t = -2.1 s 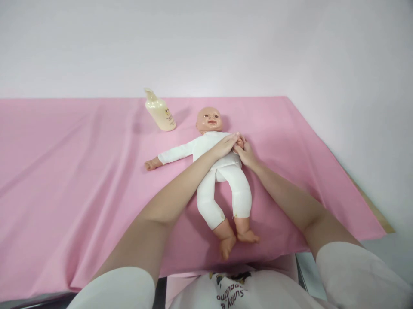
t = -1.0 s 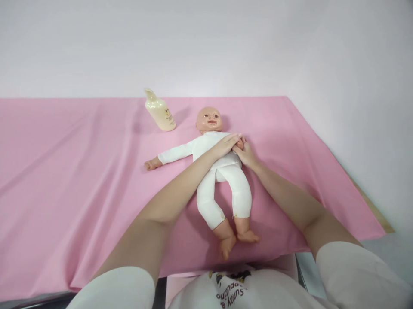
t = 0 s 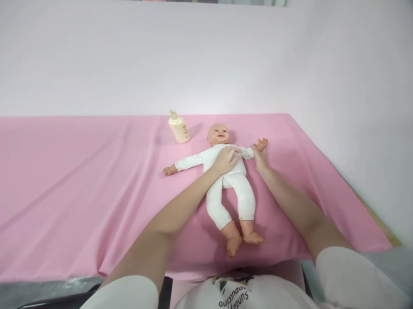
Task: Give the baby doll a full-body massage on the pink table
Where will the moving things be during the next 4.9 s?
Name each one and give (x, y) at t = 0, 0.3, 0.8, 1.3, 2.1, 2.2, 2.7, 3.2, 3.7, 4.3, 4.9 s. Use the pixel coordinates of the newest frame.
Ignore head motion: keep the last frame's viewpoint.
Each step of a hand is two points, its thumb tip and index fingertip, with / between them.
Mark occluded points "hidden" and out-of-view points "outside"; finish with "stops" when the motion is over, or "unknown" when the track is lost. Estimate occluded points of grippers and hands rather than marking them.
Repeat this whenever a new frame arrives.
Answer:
left hand: (239, 155)/(240, 154) (222, 165)/(215, 154) (214, 165)/(204, 157) (216, 165)/(193, 146) (218, 172)/(217, 168) (219, 172)/(217, 169) (221, 172)/(219, 170) (224, 177)/(217, 158) (214, 163)/(217, 157) (218, 167)/(215, 162) (213, 165)/(216, 162)
right hand: (252, 143)/(261, 138) (259, 142)/(276, 143) (256, 148)/(278, 140) (243, 151)/(261, 133) (210, 177)/(203, 160) (210, 175)/(202, 160) (211, 168)/(205, 160) (210, 172)/(207, 155) (212, 162)/(208, 161) (212, 168)/(209, 164) (214, 167)/(210, 164)

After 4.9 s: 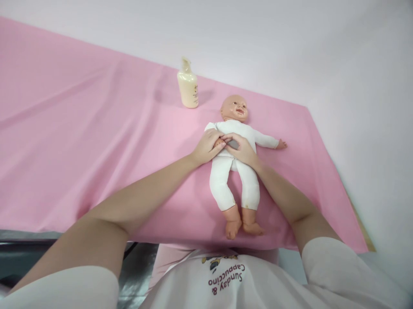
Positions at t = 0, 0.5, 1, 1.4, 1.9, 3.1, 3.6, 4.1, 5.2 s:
baby doll in white outfit: (234, 154) (234, 153) (234, 154) (234, 152) (233, 152) (239, 153) (233, 147) (238, 146) (230, 148)
left hand: (225, 143)/(226, 141) (223, 141)/(225, 144) (216, 138)/(215, 140) (178, 111)/(183, 113) (186, 120)/(191, 120) (233, 222)/(234, 187) unknown
right hand: (224, 146)/(220, 141) (225, 145)/(224, 146) (224, 145)/(220, 146) (226, 143)/(223, 144) (243, 142)/(238, 140) (266, 135)/(267, 128) (257, 132)/(260, 123) (261, 130)/(267, 120) (245, 141)/(242, 129)

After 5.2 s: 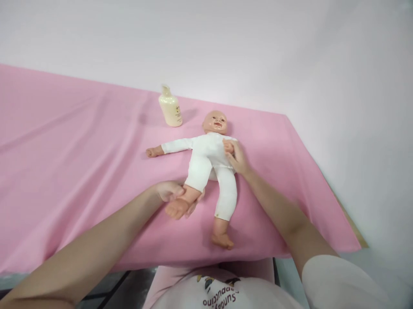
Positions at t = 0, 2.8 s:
right hand: (225, 152)/(223, 141) (252, 139)/(254, 134)

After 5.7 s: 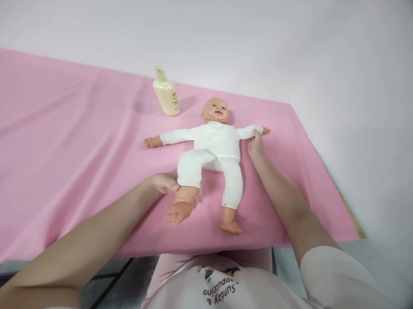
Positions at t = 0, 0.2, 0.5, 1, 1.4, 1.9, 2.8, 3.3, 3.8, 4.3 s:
left hand: (189, 156)/(200, 167) (188, 158)/(202, 168) (181, 150)/(195, 160) unknown
right hand: (254, 128)/(250, 124) (254, 128)/(250, 125) (226, 142)/(227, 133) (250, 128)/(252, 124) (228, 140)/(227, 133) (250, 128)/(250, 126) (251, 128)/(249, 127) (229, 139)/(231, 131) (251, 128)/(249, 126) (229, 138)/(230, 131)

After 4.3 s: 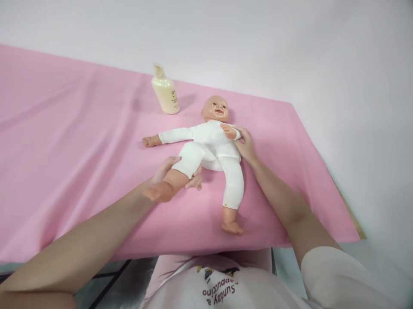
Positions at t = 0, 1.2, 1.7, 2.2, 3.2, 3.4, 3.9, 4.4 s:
left hand: (181, 159)/(192, 177) (174, 188)/(197, 189) (159, 187)/(188, 187) (178, 176)/(199, 185) (183, 188)/(202, 196) (186, 203)/(205, 202) (183, 163)/(199, 177) (186, 169)/(200, 182)
right hand: (230, 137)/(231, 130) (233, 134)/(234, 127) (240, 130)/(239, 126) (233, 134)/(234, 127) (233, 134)/(234, 127) (238, 131)/(239, 127) (231, 138)/(230, 130) (240, 130)/(246, 122)

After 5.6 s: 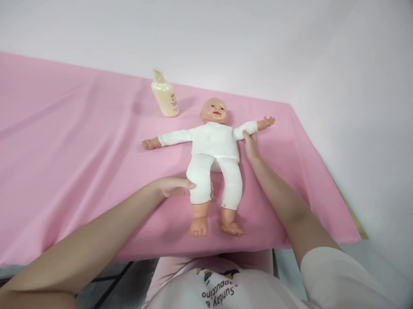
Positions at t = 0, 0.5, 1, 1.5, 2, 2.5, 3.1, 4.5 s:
left hand: (195, 190)/(207, 194) (202, 160)/(208, 165) (174, 146)/(181, 144) (151, 134)/(159, 136) (162, 123)/(165, 125) (200, 146)/(195, 146) (205, 155)/(204, 152) (192, 145)/(203, 151)
right hand: (243, 131)/(245, 124) (251, 132)/(269, 129) (253, 134)/(262, 124) (244, 133)/(252, 122) (220, 147)/(213, 146) (200, 157)/(192, 145) (196, 158)/(189, 158) (197, 158)/(191, 147)

